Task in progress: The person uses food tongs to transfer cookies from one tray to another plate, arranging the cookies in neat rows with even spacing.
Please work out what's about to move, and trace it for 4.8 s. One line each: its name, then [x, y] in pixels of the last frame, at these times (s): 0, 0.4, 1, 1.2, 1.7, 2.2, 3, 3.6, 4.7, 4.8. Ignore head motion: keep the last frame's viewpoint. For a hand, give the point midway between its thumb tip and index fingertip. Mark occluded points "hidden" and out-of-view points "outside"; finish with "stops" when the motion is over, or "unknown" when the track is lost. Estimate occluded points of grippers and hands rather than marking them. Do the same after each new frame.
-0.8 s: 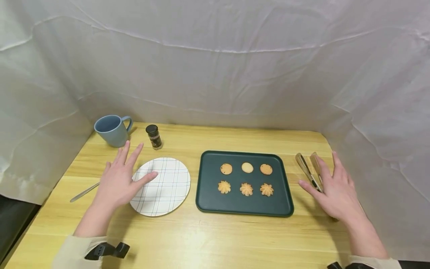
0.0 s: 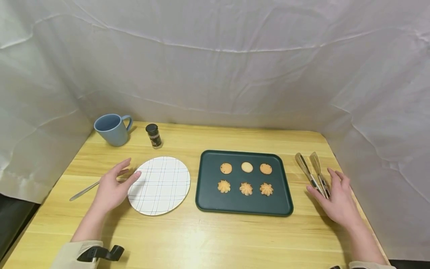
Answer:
metal food tongs: [314, 175] [314, 175] [315, 176] [311, 175] [309, 170] [294, 167] [278, 166] [266, 167] [244, 169] [243, 170]
right hand: [321, 177] [322, 181] [320, 183] [321, 183] [316, 179] [300, 174] [285, 172] [271, 173] [253, 174] [252, 175]

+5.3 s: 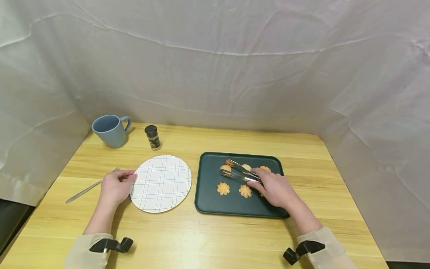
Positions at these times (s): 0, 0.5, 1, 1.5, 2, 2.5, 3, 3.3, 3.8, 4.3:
metal food tongs: [243, 173] [242, 173] [243, 172] [244, 172] [246, 169] [245, 169] [239, 167] [233, 166] [221, 166] [217, 169]
round golden cookie with dark specks: [226, 170] [226, 169] [227, 169] [227, 168] [228, 165] [227, 166] [220, 165] [215, 165] [202, 167] [209, 176]
right hand: [250, 177] [251, 178] [252, 177] [252, 176] [254, 175] [253, 175] [249, 174] [244, 173] [230, 172] [226, 174]

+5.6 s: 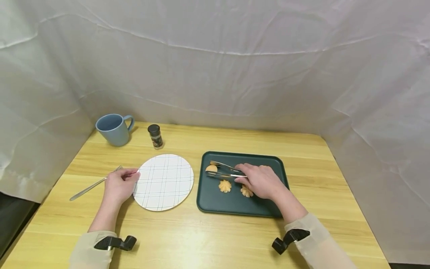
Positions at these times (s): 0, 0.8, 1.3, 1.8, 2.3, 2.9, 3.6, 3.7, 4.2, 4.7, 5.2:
metal food tongs: [227, 171] [231, 172] [228, 167] [219, 167] [204, 169] [200, 169] [198, 172] [198, 172] [197, 170] [222, 169] [250, 167]
round golden cookie with dark specks: [212, 170] [212, 169] [207, 164] [200, 165] [185, 168] [183, 168] [182, 172] stops
right hand: [236, 174] [242, 177] [239, 173] [229, 172] [215, 174] [211, 173] [207, 174] [206, 175] [206, 173] [230, 174] [256, 173]

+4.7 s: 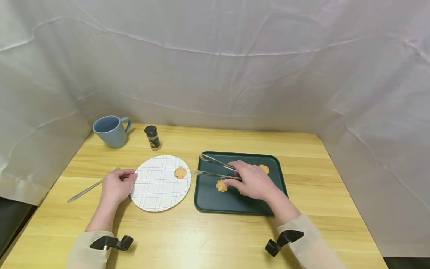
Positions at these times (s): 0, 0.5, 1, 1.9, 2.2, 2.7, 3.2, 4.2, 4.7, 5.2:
metal food tongs: [219, 169] [246, 166] [260, 166] [262, 170] [262, 170] [262, 169] [261, 167] [239, 160] [220, 160] [201, 164]
round pale yellow cookie: [245, 168] [245, 168] [245, 168] [245, 168] [244, 167] [245, 166] [242, 165] [219, 160] [201, 161] [183, 165]
right hand: [227, 173] [252, 172] [267, 172] [269, 172] [269, 172] [269, 172] [268, 171] [245, 164] [227, 164] [210, 166]

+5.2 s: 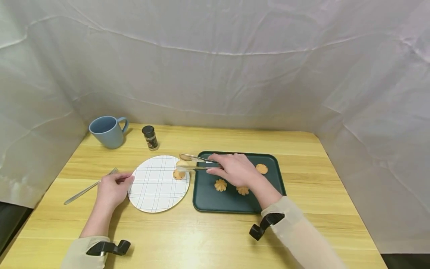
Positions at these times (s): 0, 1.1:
metal food tongs: [200, 164] [178, 169]
round pale yellow cookie: [182, 165] [162, 171]
right hand: [209, 166] [187, 169]

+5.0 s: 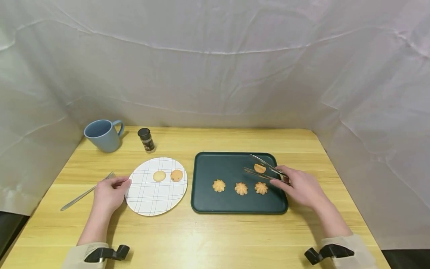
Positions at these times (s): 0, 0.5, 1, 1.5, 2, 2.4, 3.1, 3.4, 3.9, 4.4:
metal food tongs: [267, 170] [274, 171] [276, 171] [276, 171] [275, 171] [273, 170] [260, 166] [254, 164] [241, 163] [226, 163]
round golden-brown cookie: [260, 168] [260, 168] [260, 167] [261, 166] [260, 167] [256, 166] [243, 163] [236, 162] [223, 161] [209, 162]
right hand: [273, 175] [281, 175] [283, 176] [284, 176] [284, 177] [280, 175] [269, 171] [262, 169] [249, 167] [236, 167]

